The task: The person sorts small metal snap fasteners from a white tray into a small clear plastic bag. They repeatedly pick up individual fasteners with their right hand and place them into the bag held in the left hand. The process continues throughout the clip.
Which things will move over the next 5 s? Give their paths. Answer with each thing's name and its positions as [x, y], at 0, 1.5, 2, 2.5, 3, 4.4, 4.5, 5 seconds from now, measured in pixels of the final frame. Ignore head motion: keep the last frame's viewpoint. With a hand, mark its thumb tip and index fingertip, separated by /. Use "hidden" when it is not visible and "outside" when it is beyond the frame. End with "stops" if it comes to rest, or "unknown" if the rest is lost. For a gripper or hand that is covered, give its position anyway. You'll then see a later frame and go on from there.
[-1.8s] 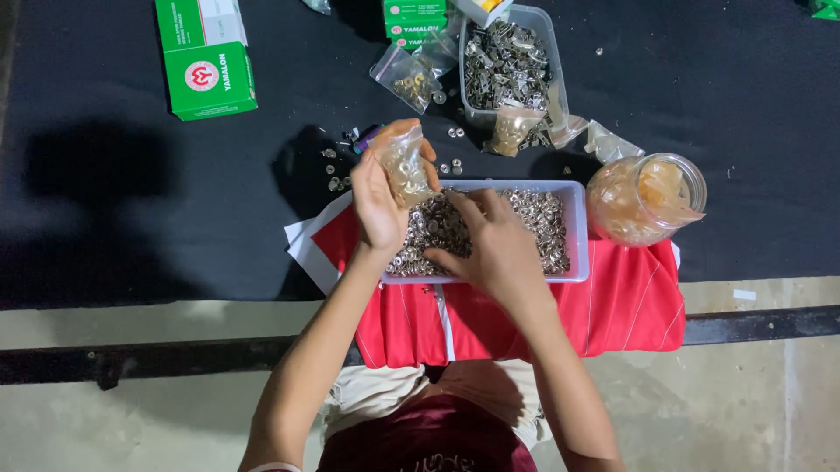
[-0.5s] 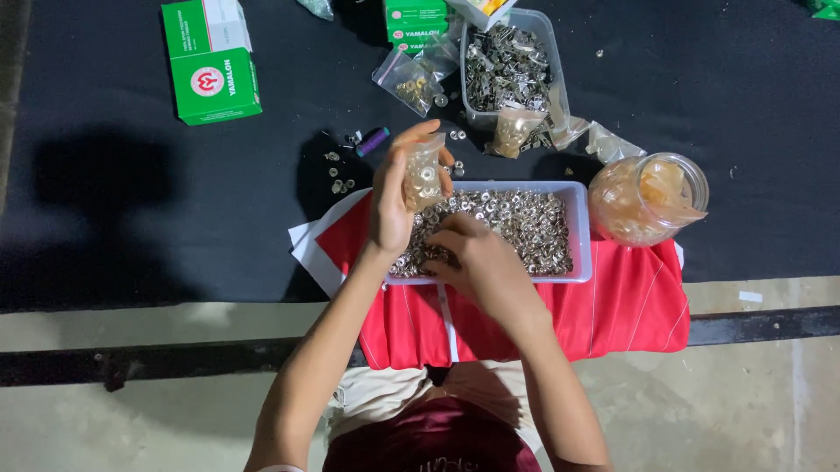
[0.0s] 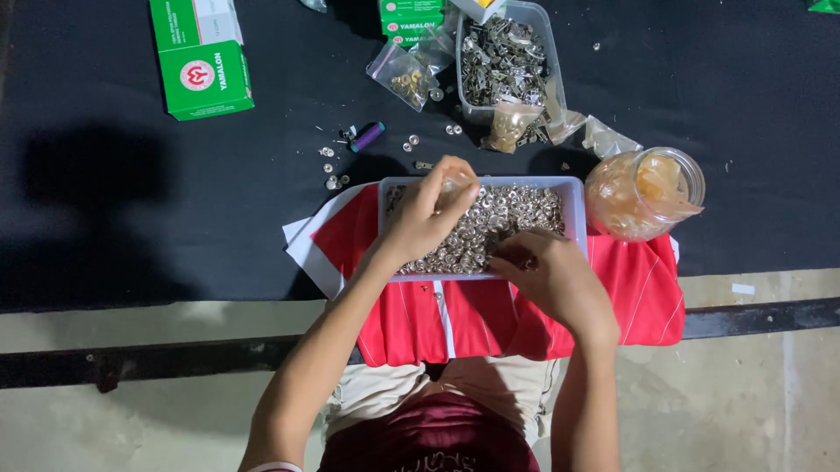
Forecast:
small clear bag filled with snap fasteners: [453, 186] [455, 185] [455, 190] [457, 191] [460, 205] [462, 202] [465, 203] [470, 217]
left hand: [476, 193]/[471, 178] [471, 186]/[475, 161] [477, 193]/[484, 167] [477, 195]/[486, 170] [487, 209]/[499, 179] [491, 219]/[499, 187] [492, 220]/[499, 187] [498, 236]/[510, 179]
right hand: [490, 268]/[494, 251] [498, 239]/[497, 229] [493, 236]/[495, 224] [500, 232]/[502, 217] [492, 218]/[496, 209] [495, 219]/[498, 204] [507, 216]/[512, 204] [508, 226]/[497, 208]

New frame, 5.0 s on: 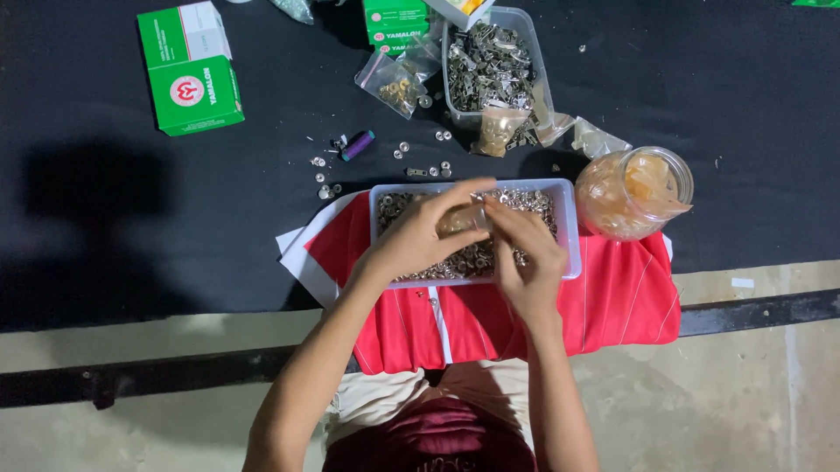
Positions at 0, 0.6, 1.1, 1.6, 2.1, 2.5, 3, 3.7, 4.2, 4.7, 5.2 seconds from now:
small clear bag filled with snap fasteners: [459, 220] [418, 169] [437, 179] [433, 229] [433, 234] [437, 225] [446, 241] [445, 251] [489, 154] stops
left hand: [488, 238]/[498, 181] [439, 172]/[433, 160] [461, 184]/[462, 171] [448, 249]/[448, 230] [453, 254]/[453, 234] [455, 246]/[450, 224] [462, 254]/[459, 227] [450, 257]/[458, 244] [464, 254]/[456, 242] [476, 261]/[462, 234] [476, 257]/[463, 233]
right hand: [498, 227]/[486, 210] [481, 224]/[479, 199] [470, 224]/[480, 212] [493, 237]/[490, 240] [495, 239]/[500, 237] [485, 230]/[485, 227] [466, 234]/[466, 232] [466, 262]/[461, 261] [508, 152]/[503, 140] [637, 179]/[661, 162] [679, 229]/[657, 203]

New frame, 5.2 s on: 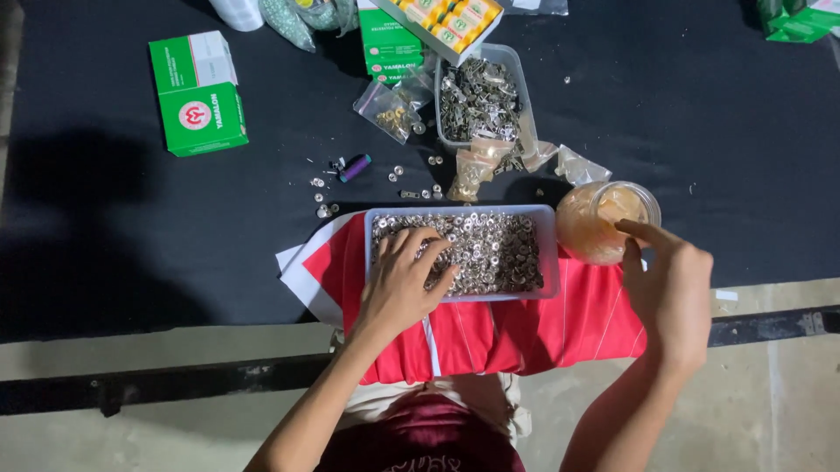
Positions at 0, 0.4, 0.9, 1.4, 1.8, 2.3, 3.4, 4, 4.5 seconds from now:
small clear zip bag: hidden [627, 231] [624, 224] [505, 245] [465, 230] [474, 227] [457, 244] [448, 287] [462, 294]
left hand: [456, 269]/[446, 247] [457, 270]/[447, 248] [458, 270]/[455, 254] [478, 288]/[455, 219] [447, 240]/[441, 228] [454, 247]/[442, 219] [457, 244]/[462, 241] [433, 243]/[462, 229] [439, 255]/[467, 266]
right hand: [635, 247]/[617, 223] [632, 233]/[630, 231] [634, 226]/[631, 224] [556, 237]/[554, 236] [501, 227]/[496, 223] [506, 228]/[504, 223] [473, 246]/[466, 241] [462, 260]/[463, 258] [470, 277]/[477, 275]

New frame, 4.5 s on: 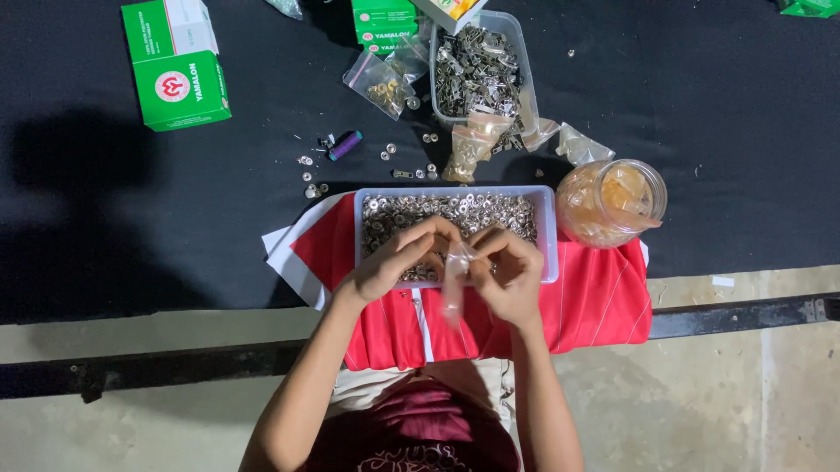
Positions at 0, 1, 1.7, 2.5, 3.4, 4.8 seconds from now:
small clear zip bag: [454, 278] [423, 234] [441, 218] [418, 222] [393, 208] [434, 239]
left hand: [430, 236]/[461, 248] [448, 250]/[448, 210] [451, 228]/[450, 210] [447, 240]/[430, 183] [401, 207]/[407, 175] [451, 258]/[456, 217]
right hand: [463, 260]/[470, 258] [449, 239]/[447, 236] [442, 254]/[473, 199] [482, 245]/[478, 198] [413, 273]/[410, 241] [466, 235]/[465, 218]

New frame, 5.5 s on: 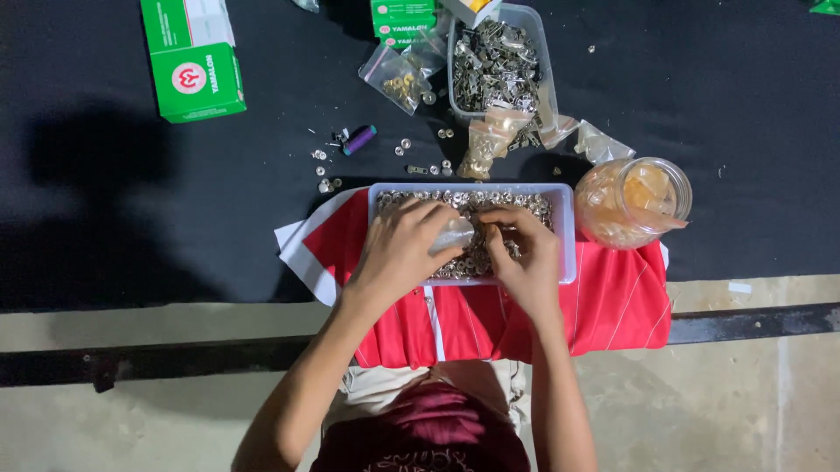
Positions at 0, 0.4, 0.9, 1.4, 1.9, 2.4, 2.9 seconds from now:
left hand: [453, 252]/[456, 222] [443, 233]/[446, 210] [465, 228]/[468, 194] [464, 241]/[470, 205] [468, 247]/[475, 209] stops
right hand: [489, 227]/[482, 216] [483, 233]/[478, 213] [470, 231]/[469, 216] [502, 222]/[492, 205] [490, 233]/[489, 210] [479, 237]/[486, 216] [483, 232]/[495, 212]

